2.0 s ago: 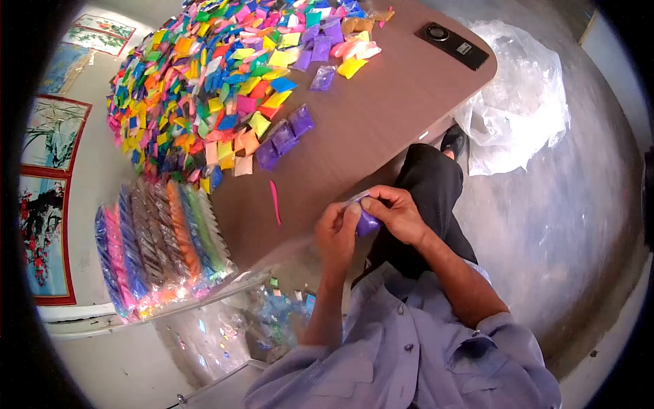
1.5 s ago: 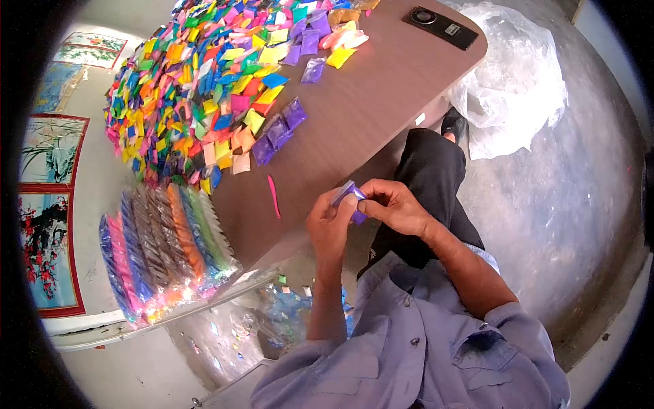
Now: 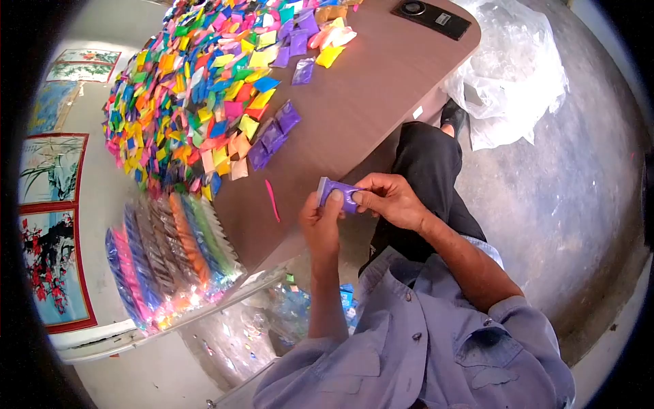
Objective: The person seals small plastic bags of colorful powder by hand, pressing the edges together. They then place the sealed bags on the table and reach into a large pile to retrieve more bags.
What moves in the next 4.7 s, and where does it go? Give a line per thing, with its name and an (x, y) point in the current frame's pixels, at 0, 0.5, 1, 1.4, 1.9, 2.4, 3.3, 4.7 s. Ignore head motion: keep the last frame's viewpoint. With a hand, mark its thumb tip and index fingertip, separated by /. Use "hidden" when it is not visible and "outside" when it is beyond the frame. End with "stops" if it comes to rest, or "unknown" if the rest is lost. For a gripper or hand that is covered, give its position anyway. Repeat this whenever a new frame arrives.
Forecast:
small purple zip bag: (339, 196) (343, 190) (348, 188) (354, 192) (359, 197) (364, 200) (344, 191) (352, 203)
left hand: (337, 193)/(338, 193) (349, 197)/(347, 189) (362, 202)/(362, 199) (362, 203)/(362, 202) (357, 200)/(358, 200) (354, 197)/(355, 200) (350, 200)/(346, 204) (345, 212)/(345, 205)
right hand: (357, 198)/(353, 196) (358, 190)/(355, 191) (361, 185)/(357, 187) (363, 187)/(359, 190) (363, 188)/(358, 189) (363, 187)/(359, 191) (360, 190)/(359, 179) (354, 198)/(349, 195)

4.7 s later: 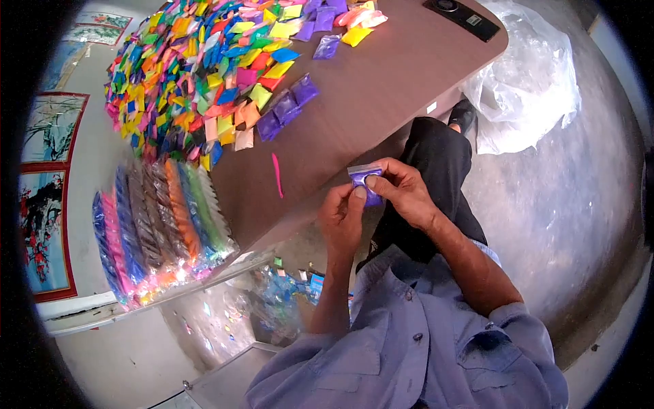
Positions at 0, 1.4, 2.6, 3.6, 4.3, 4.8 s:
small purple zip bag: (366, 184) (362, 188) (360, 167) (365, 187) (368, 191) (370, 193)

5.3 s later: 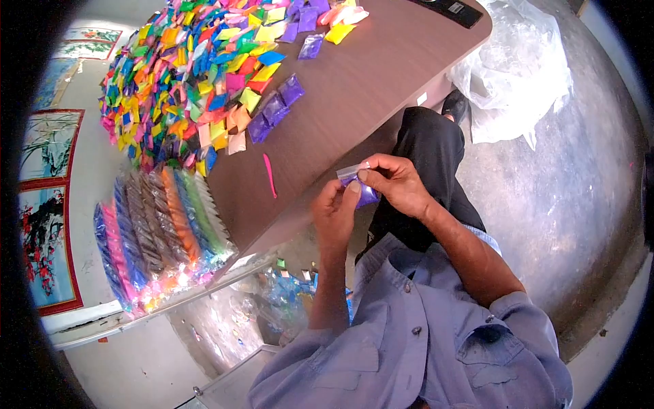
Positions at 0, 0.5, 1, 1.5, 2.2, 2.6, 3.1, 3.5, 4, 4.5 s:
small purple zip bag: (360, 186) (359, 189) (357, 184) (346, 172) (351, 161) (353, 160) (354, 164) (356, 169) (355, 177) (351, 188)
left hand: (353, 185)/(355, 184) (348, 181)/(352, 178) (345, 179)/(349, 174) (345, 182)/(348, 181) (355, 180)/(354, 177) (356, 178)/(355, 176) (350, 172)/(352, 169) (348, 174)/(350, 172) (346, 176)/(346, 171) (341, 184)/(340, 178)
right hand: (361, 176)/(358, 177) (360, 175)/(357, 176) (356, 179)/(350, 174) (356, 182)/(349, 177) (362, 171)/(355, 166) (361, 168)/(355, 166) (361, 168)/(355, 167) (361, 165)/(356, 163) (357, 169)/(354, 167) (352, 175)/(350, 176)

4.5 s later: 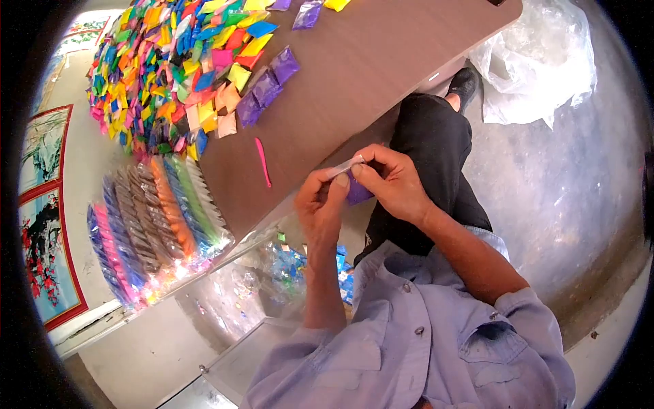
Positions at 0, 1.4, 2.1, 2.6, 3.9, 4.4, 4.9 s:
small purple zip bag: (354, 183) (339, 97) (330, 77) (324, 75) (343, 79) stops
pink plastic sculpting tool: (264, 163) (257, 158) (262, 153) (260, 153) (288, 156) (328, 103) (333, 75)
left hand: (343, 178)/(341, 171) (253, 170)/(246, 167) (264, 162)/(256, 161) (262, 165)/(254, 162) (282, 165)/(278, 167) (314, 114)/(314, 104) (324, 76)/(322, 72)
right hand: (355, 169)/(353, 170) (340, 82)/(346, 67) (344, 113)/(331, 82) (336, 112)/(324, 80) (370, 105)/(357, 86) (372, 104)/(358, 84) (375, 101)/(361, 83)

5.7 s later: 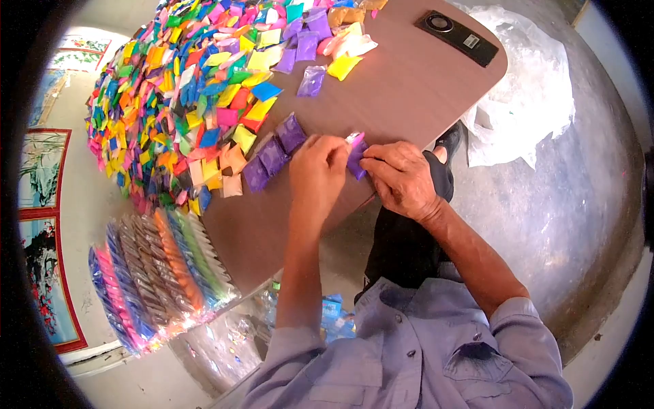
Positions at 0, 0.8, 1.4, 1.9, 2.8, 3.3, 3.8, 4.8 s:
small purple zip bag: (357, 154) (362, 157) (364, 159) (364, 159) (359, 162) (359, 161) (357, 164) (373, 166)
pink plastic sculpting tool: (349, 146) (344, 156) (343, 155) (354, 172) (360, 174) (348, 170) (330, 168) (334, 169)
left hand: (345, 147)/(340, 146) (337, 160)/(334, 158) (338, 161)/(334, 160) (349, 177)/(345, 177) (351, 180)/(348, 181) (343, 177)/(340, 178) (325, 176)/(325, 179) (330, 178)/(329, 180)
right hand: (377, 176)/(367, 162) (380, 182)/(371, 169) (378, 184)/(374, 172) (379, 169)/(375, 156) (375, 168)/(373, 155) (376, 167)/(374, 156) (365, 190)/(363, 163) (394, 153)/(398, 149)

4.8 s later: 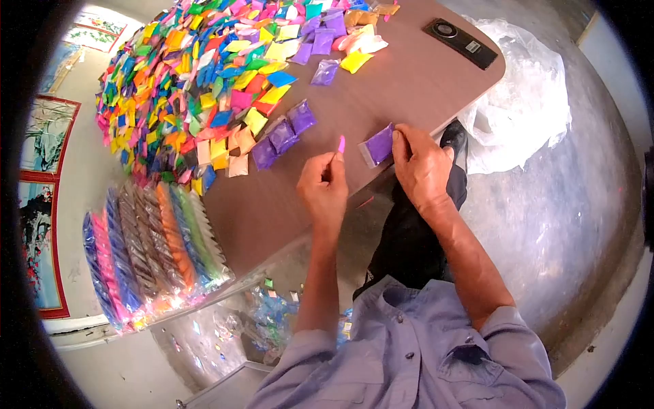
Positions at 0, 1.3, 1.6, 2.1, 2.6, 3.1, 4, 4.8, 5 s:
small purple zip bag: (378, 146) (383, 149) (374, 154) (370, 153) (365, 151) (368, 156) (361, 157) stops
pink plastic sculpting tool: (341, 148) (386, 147) (358, 145) (360, 158) (373, 152) (362, 148) (344, 166) (342, 146) (354, 160)
left hand: (338, 156)/(336, 158) (377, 149)/(373, 152) (353, 154)/(349, 159) (357, 166)/(354, 171) (366, 158)/(362, 163) (356, 152)/(351, 155) (339, 175)/(335, 174) (336, 152)/(332, 155) (348, 165)/(344, 168)
right hand: (399, 136)/(402, 133) (394, 153)/(399, 134) (394, 154)/(392, 144) (393, 153)/(390, 146) (385, 156)/(386, 149) (386, 157)/(387, 151) (376, 175)/(372, 160) stops

